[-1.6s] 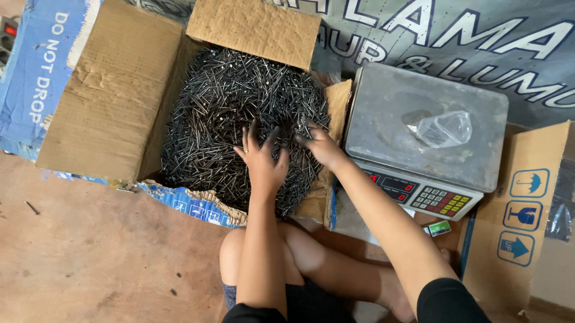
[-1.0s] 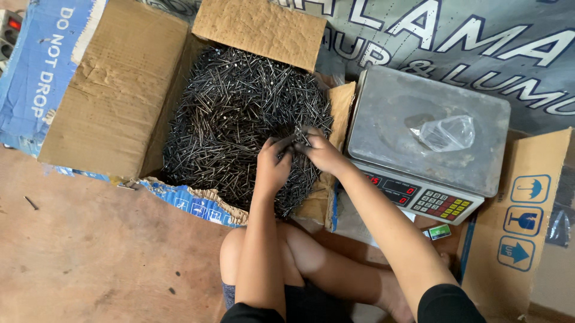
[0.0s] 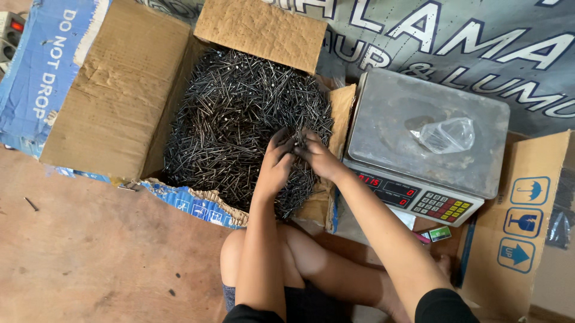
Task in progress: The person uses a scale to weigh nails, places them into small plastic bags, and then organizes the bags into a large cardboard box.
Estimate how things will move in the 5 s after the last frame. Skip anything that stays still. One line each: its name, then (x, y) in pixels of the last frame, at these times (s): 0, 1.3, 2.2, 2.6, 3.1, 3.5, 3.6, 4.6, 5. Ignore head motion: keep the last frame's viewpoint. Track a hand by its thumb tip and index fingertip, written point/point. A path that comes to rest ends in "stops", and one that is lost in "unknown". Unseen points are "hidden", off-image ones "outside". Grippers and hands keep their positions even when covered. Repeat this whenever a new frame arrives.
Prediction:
bunch of dark nails: (298, 141) (297, 138) (304, 142) (306, 134) (302, 140) (301, 143) (300, 143) (465, 107) (450, 120)
left hand: (292, 154)/(295, 138) (295, 144)/(287, 131) (308, 153)/(304, 151) (295, 143)/(295, 142) (294, 152)/(293, 149) (295, 149)/(290, 138) (298, 150)/(296, 139) (426, 156)/(445, 135) (437, 134)/(441, 132)
right hand: (293, 149)/(294, 143) (293, 138)/(289, 141) (301, 129)/(298, 131) (307, 132)/(303, 133) (295, 142)/(292, 142) (298, 147)/(298, 143) (296, 150)/(294, 144) (453, 114)/(463, 119) (438, 126)/(447, 132)

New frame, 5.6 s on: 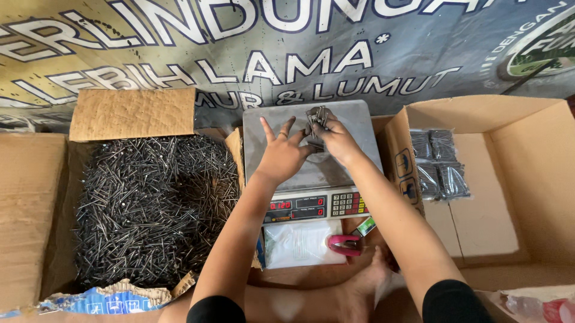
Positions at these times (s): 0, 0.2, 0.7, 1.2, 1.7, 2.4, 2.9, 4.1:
bunch of dark nails: (316, 119) (316, 132) (315, 144) (314, 147) (314, 148) (319, 144) stops
left hand: (307, 152)/(312, 150) (305, 150)/(311, 149) (298, 152)/(311, 151) (294, 152)/(306, 152) (294, 152)/(305, 150) (298, 149)/(309, 147) (304, 147)/(317, 146) (310, 147)/(313, 145)
right hand: (310, 127)/(307, 126) (312, 138)/(317, 142) (324, 155)/(324, 147) (320, 154)/(323, 148) (323, 148)/(322, 142) (337, 143)/(334, 139) (332, 142)/(332, 141) (333, 144)/(330, 138)

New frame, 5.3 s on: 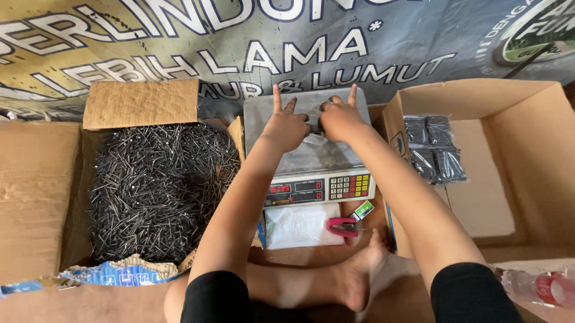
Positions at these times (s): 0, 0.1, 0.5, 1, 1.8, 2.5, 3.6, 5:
left hand: (303, 132)/(307, 130) (303, 134)/(307, 130) (289, 162)/(291, 142) (200, 206)/(169, 187) (195, 192)/(165, 178) (189, 191)/(160, 180) (194, 191)/(192, 182) (220, 192)/(222, 190)
right hand: (328, 131)/(325, 125) (330, 128)/(327, 124) (368, 139)/(367, 131) (318, 190)/(315, 179) (225, 195)/(208, 192) (224, 195)/(209, 194) (213, 189)/(212, 184) (201, 172)/(210, 176)

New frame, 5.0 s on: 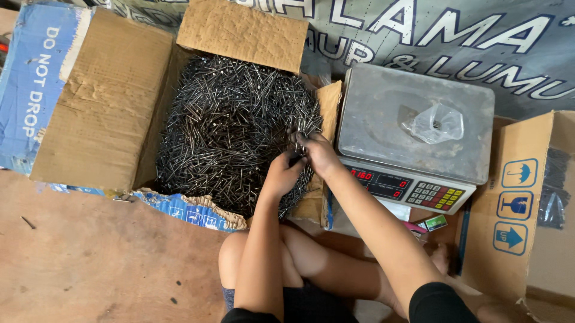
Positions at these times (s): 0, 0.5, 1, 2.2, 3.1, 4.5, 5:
bunch of dark nails: (299, 144) (307, 130) (298, 147) (302, 148) (302, 161) (289, 139) (291, 138)
left hand: (304, 156)/(302, 153) (284, 155)/(280, 142) (294, 158)/(278, 144) (294, 155)/(299, 136) (303, 170)/(301, 162) (289, 143)/(293, 142) (288, 147)/(289, 140)
right hand: (290, 128)/(295, 135) (301, 135)/(300, 133) (298, 157)/(305, 155) (297, 155)/(292, 148) (302, 169)/(305, 169) (281, 125)/(286, 135) (281, 132)/(285, 145)

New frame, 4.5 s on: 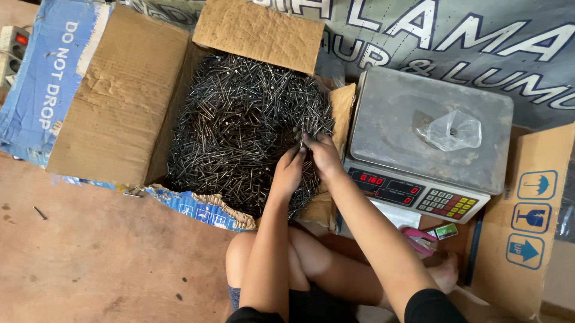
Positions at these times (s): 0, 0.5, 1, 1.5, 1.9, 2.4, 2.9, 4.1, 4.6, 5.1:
bunch of dark nails: (302, 141) (304, 140) (306, 143) (304, 145) (310, 144) (483, 107) (445, 129) (447, 129) (444, 132) (455, 132)
left hand: (302, 145)/(306, 144) (301, 149)/(301, 142) (304, 156)/(301, 148) (297, 145)/(296, 134) (295, 151)/(293, 134) (428, 156)/(445, 136) (430, 127)/(446, 129) (430, 125)/(442, 129) (433, 124)/(447, 128) (436, 124)/(448, 126)
right hand: (295, 126)/(299, 137) (294, 134)/(297, 147) (296, 135)/(297, 142) (296, 146)/(296, 145) (299, 154)/(304, 156) (469, 109)/(476, 118) (453, 136)/(456, 134) (455, 134)/(459, 133) (460, 140)/(460, 135) (452, 131)/(457, 132)

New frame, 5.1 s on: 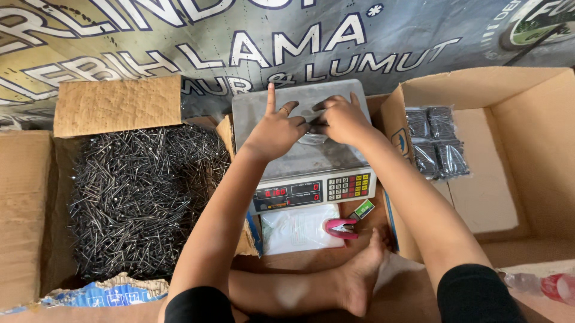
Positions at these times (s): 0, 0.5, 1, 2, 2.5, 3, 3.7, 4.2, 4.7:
left hand: (292, 130)/(304, 127) (295, 129)/(306, 129) (299, 133)/(305, 133) (291, 132)/(303, 132) (286, 137)/(296, 136) (286, 138)/(299, 139) (287, 138)/(300, 138) (287, 137)/(300, 137) (289, 133)/(304, 133)
right hand: (311, 129)/(318, 128) (327, 126)/(327, 123) (329, 136)/(329, 125) (319, 136)/(319, 130) (317, 134)/(315, 130) (319, 133)/(318, 130) (321, 138)/(323, 134) (315, 137)/(319, 136) (323, 135)/(323, 129)

